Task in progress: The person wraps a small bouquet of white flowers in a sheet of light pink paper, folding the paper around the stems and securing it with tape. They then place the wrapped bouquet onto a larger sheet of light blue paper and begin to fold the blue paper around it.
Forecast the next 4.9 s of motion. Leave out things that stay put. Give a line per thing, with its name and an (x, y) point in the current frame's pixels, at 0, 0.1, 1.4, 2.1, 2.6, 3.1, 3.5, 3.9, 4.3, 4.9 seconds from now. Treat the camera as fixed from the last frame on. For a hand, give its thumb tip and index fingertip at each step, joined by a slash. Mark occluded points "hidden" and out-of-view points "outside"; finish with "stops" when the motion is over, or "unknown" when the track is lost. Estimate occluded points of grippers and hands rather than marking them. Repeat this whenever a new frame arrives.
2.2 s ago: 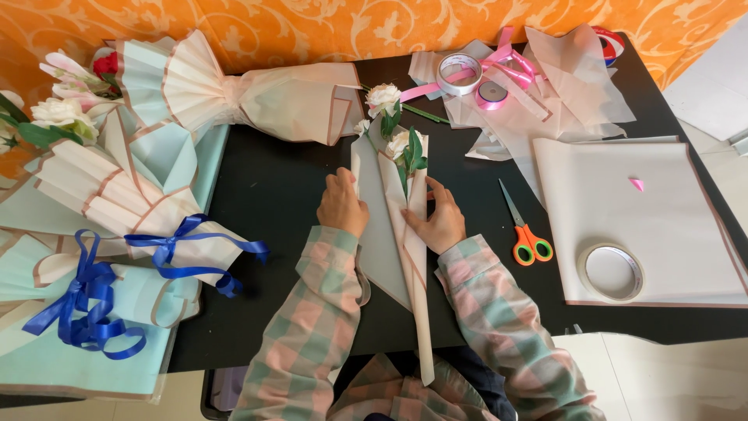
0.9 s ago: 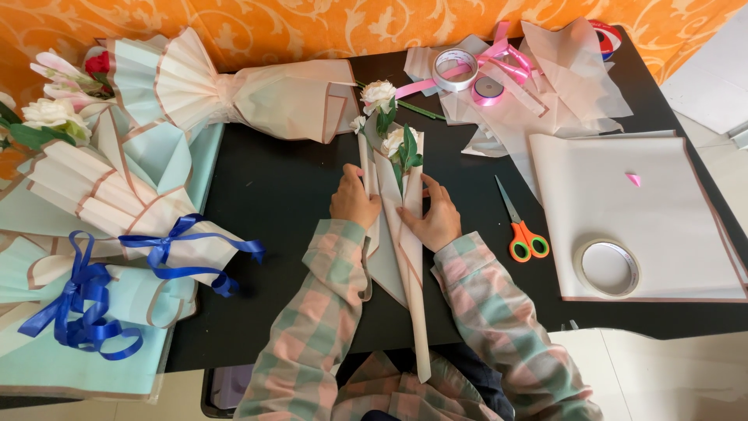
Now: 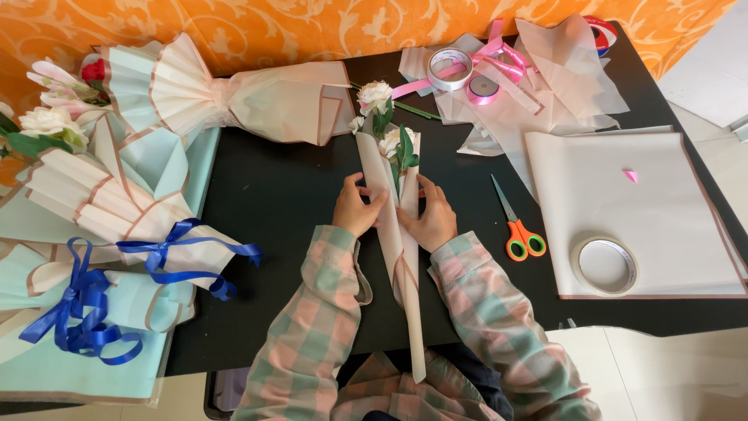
white flowers in pink paper cone: (397, 215) (398, 214) (396, 184) (324, 178) (330, 199) (355, 232) (374, 258) stops
translucent wrapping sheet with rose-gold border: (390, 220) (391, 219) (387, 175) (300, 156) (307, 186) (333, 225) (356, 253) (356, 258) stops
left hand: (382, 193)/(360, 177) (385, 194)/(362, 178) (396, 186)/(388, 165) (357, 196)/(346, 150) (346, 221)/(349, 161) (358, 266)/(340, 255) (358, 276)/(356, 271) (358, 285)/(359, 284) (366, 283)/(365, 282) (365, 273)/(362, 271)
right hand: (400, 212)/(419, 176) (399, 211)/(418, 176) (404, 210)/(409, 181) (382, 211)/(376, 195) (366, 219)/(363, 214) (389, 226)/(375, 229) (399, 262)/(400, 261) (393, 282)/(401, 263) (395, 279)/(404, 266) (405, 266)/(396, 252)

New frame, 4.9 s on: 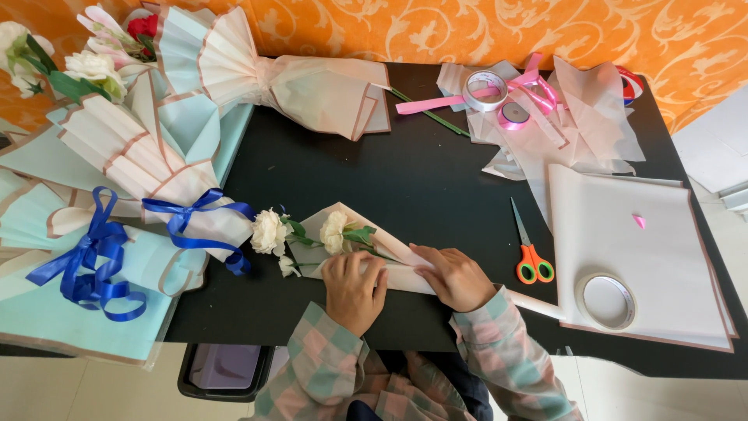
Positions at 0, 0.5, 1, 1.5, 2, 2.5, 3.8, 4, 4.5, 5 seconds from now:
left hand: (383, 268)/(381, 265) (409, 267)/(412, 257) (409, 265)/(409, 263) (408, 265)/(409, 263) (398, 288)/(399, 283) (356, 281)/(352, 275) (417, 265)/(417, 265) stops
right hand: (422, 268)/(415, 253) (421, 267)/(416, 262) (441, 273)/(437, 269) (437, 273)/(431, 267) (430, 274)/(424, 268) (429, 274)/(426, 267) (437, 270)/(430, 264) (435, 269)/(429, 265) (438, 270)/(433, 269) (442, 271)/(436, 268)

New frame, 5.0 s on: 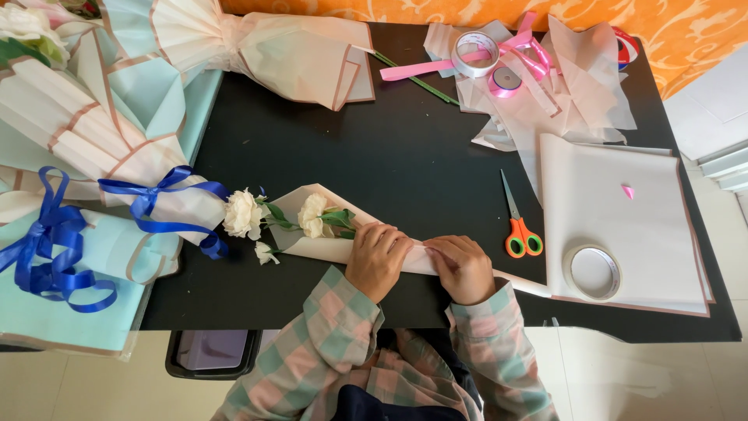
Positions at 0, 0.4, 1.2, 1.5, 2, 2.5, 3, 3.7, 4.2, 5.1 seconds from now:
white flowers in pink paper cone: (376, 246) (375, 246) (374, 245) (375, 244) (376, 238) (377, 233) (393, 194) (423, 252) (434, 278) (456, 301)
translucent wrapping sheet with rose-gold border: (360, 239) (359, 239) (358, 238) (358, 238) (360, 234) (362, 228) (369, 176) (423, 223) (441, 252) (464, 275)
left hand: (410, 244)/(409, 245) (409, 243)/(407, 244) (410, 249)/(408, 246) (382, 255)/(381, 246) (332, 254)/(331, 232) (350, 286)/(340, 273) (376, 187)/(338, 128) (420, 231)/(403, 158) (422, 264)/(427, 213) (453, 323)/(444, 278)
right hand: (432, 248)/(426, 245) (440, 265)/(440, 247) (422, 250)/(417, 246) (421, 246)/(418, 243) (427, 240)/(422, 237) (434, 239)/(427, 238) (460, 237)/(458, 233) (433, 297)/(435, 305) (432, 320)/(436, 327) (446, 348)/(453, 347)

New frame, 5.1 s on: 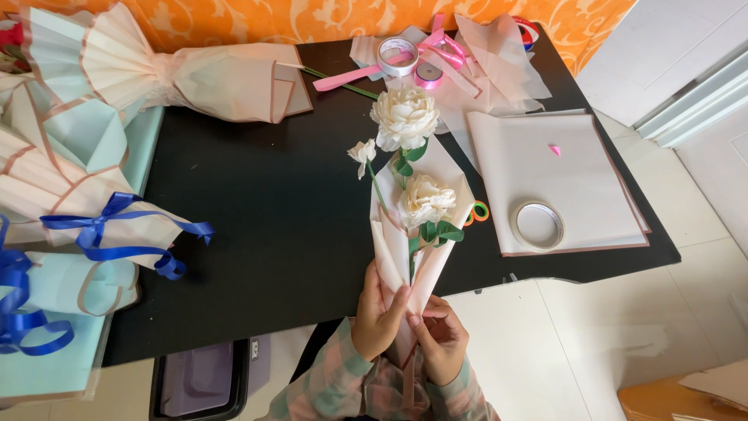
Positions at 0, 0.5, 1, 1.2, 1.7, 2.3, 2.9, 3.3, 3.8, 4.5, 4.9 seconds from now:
white flowers in pink paper cone: (410, 269) (411, 258) (378, 207) (358, 206) (364, 204) (411, 169) (371, 190) (387, 192) (384, 215) (375, 214) (375, 220)
translucent wrapping sheet with rose-gold border: (413, 243) (409, 240) (372, 208) (371, 206) (358, 208) (364, 211) (380, 203) (373, 204) (373, 195) (361, 190) (364, 198)
left hand: (406, 286)/(393, 249) (402, 279)/(389, 246) (355, 194)/(350, 174) (331, 191)/(322, 175) (312, 238)/(287, 195) (307, 185)/(286, 169) (340, 238)/(335, 195) (331, 250)/(324, 192) (325, 239)/(322, 190) (348, 243)/(337, 206) (342, 249)/(335, 213)
right hand: (412, 318)/(418, 316) (422, 310)/(425, 307) (414, 222)/(413, 222) (407, 225)/(415, 219) (389, 275)/(395, 264) (460, 272)/(462, 268) (426, 269)/(425, 262) (430, 277)/(426, 273) (426, 286)/(428, 280) (420, 294)/(425, 278) (433, 326)/(432, 296)

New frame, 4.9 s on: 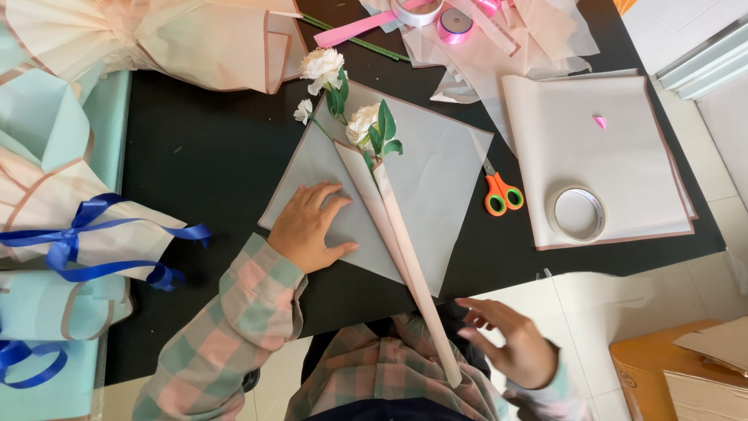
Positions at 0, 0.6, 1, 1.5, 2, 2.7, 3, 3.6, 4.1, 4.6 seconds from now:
left hand: (356, 246)/(347, 205) (367, 209)/(352, 191) (366, 206)/(355, 180) (359, 203)/(354, 182) (358, 201)/(354, 182) (358, 202)/(353, 183) (360, 202)/(353, 183) (361, 203)/(353, 182) (349, 201)/(329, 168) (349, 202)/(329, 167)
right hand: (462, 336)/(460, 303) (472, 147)/(494, 127) (477, 146)/(483, 138) (452, 155)/(454, 145) (443, 154)/(461, 138) (476, 145)/(474, 133) (470, 138)/(470, 126) (465, 148)/(470, 132) (464, 150)/(454, 140) (467, 139)/(464, 128)

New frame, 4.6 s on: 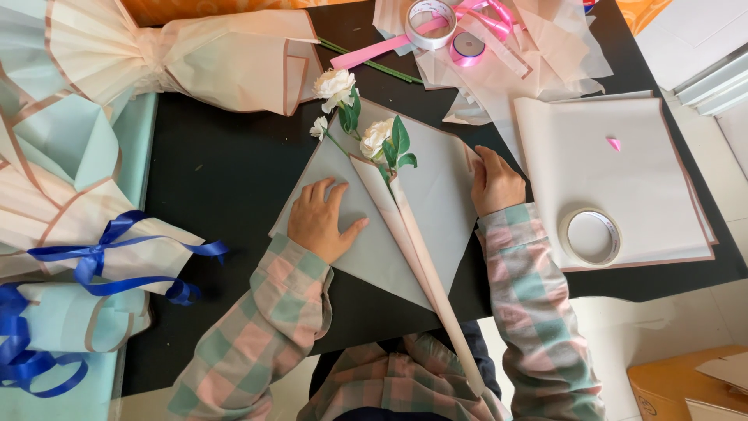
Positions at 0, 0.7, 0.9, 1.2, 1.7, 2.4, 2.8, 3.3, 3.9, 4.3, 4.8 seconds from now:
right hand: (480, 161)/(477, 150) (477, 154)/(479, 150) (483, 157)/(483, 150) (482, 161)/(470, 152) (476, 165)/(471, 149) (467, 162)/(468, 144) (480, 162)/(472, 144) (470, 162)/(474, 152) (444, 193)/(445, 186) (445, 183)/(448, 176) (448, 180)/(465, 161)

